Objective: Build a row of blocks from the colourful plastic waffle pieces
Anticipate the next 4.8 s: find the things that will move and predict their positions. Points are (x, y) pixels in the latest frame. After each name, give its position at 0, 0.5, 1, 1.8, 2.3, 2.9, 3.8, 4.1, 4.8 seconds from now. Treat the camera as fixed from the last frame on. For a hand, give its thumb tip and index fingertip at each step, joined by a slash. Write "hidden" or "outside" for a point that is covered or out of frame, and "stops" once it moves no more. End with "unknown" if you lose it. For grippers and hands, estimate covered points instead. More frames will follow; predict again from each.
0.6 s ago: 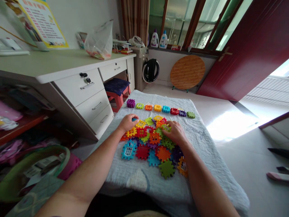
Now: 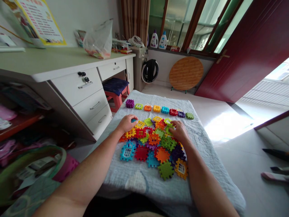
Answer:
lime green waffle piece: (171, 125) (175, 124) (181, 125) (172, 124) (169, 122) (168, 122) (139, 103) stops
right hand: (170, 128)/(170, 124) (174, 124)/(174, 124) (180, 126)/(182, 122) (170, 126)/(170, 121) (166, 125)/(170, 122) (166, 125)/(169, 121) (137, 107)/(139, 101) (136, 110)/(138, 104) (149, 110)/(148, 103)

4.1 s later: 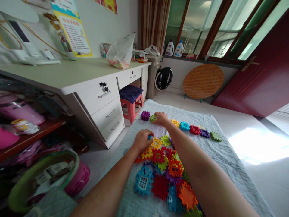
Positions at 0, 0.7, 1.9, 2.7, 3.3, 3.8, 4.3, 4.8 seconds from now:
yellow waffle window piece: (156, 143) (156, 143) (156, 143) (157, 145) (155, 144) (151, 141) (152, 137) (150, 142)
left hand: (153, 138)/(154, 137) (153, 135)/(154, 138) (155, 147)/(158, 139) (155, 150)/(160, 143) (157, 150)/(160, 143) (152, 147)/(157, 139) (157, 142)/(157, 132) (156, 150)/(156, 137)
right hand: (152, 123)/(154, 116) (167, 127)/(167, 117) (201, 157)/(198, 154) stops

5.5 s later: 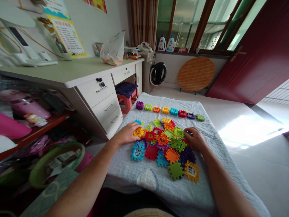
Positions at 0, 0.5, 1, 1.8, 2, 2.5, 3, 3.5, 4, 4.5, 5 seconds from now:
yellow waffle window piece: (140, 132) (140, 132) (140, 132) (142, 126) (149, 119) (166, 108) stops
yellow waffle piece: (139, 134) (140, 135) (140, 134) (142, 128) (149, 121) (167, 109) (168, 110) (168, 109) hidden hidden hidden
left hand: (140, 138)/(142, 130) (140, 138)/(143, 128) (140, 136)/(144, 127) (144, 131)/(147, 121) (150, 125)/(152, 115) (165, 111)/(169, 105) (166, 112)/(169, 107) (166, 113)/(169, 106) (144, 123)/(148, 120) (129, 125)/(131, 122) (137, 135)/(136, 132)

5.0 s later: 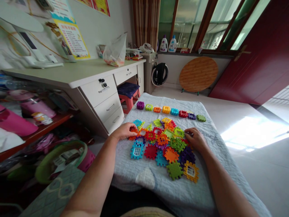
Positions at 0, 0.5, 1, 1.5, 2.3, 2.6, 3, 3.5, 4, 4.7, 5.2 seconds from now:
orange waffle piece: (134, 131) (143, 123) (149, 127) stops
orange waffle piece: (132, 137) (135, 134) (138, 132) (140, 129) (141, 125) (139, 124) (143, 127) (143, 128) (148, 125) stops
left hand: (137, 134)/(137, 131) (146, 124)/(145, 123) (142, 128)/(149, 124) (141, 133)/(146, 126) (140, 127)/(145, 126) (138, 126)/(141, 126) (142, 133)/(147, 124) (144, 133)/(148, 124) (147, 130)/(153, 121) (146, 131)/(155, 124) (147, 130)/(157, 124)

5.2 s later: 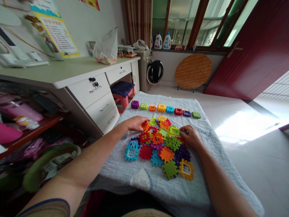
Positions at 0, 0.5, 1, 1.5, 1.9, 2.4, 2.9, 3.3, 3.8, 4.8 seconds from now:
orange waffle piece: (145, 127) (145, 122) (153, 107) stops
orange waffle piece: (144, 125) (145, 121) (153, 105) stops
left hand: (142, 129)/(152, 123) (144, 126)/(152, 118) (152, 110)/(156, 102) (152, 110)/(156, 103) (151, 112)/(157, 103) (151, 111)/(157, 103) (151, 116)/(154, 110) (153, 125)/(154, 119) (151, 125)/(153, 122) (177, 133)/(179, 131)

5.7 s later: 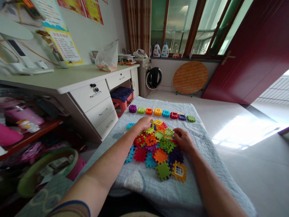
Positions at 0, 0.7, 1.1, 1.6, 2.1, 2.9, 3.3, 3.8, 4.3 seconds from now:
lime green waffle piece: (149, 130) (149, 130) (150, 130) (150, 131) (150, 129) (148, 128) (148, 128) (148, 128) (141, 113)
left hand: (149, 123)/(153, 123) (148, 125)/(154, 127) (146, 133)/(153, 128) (145, 134)/(152, 129) (145, 135)/(151, 128) (146, 134)/(147, 129) (145, 133)/(149, 129) (145, 133)/(149, 130) (140, 119)/(142, 114)

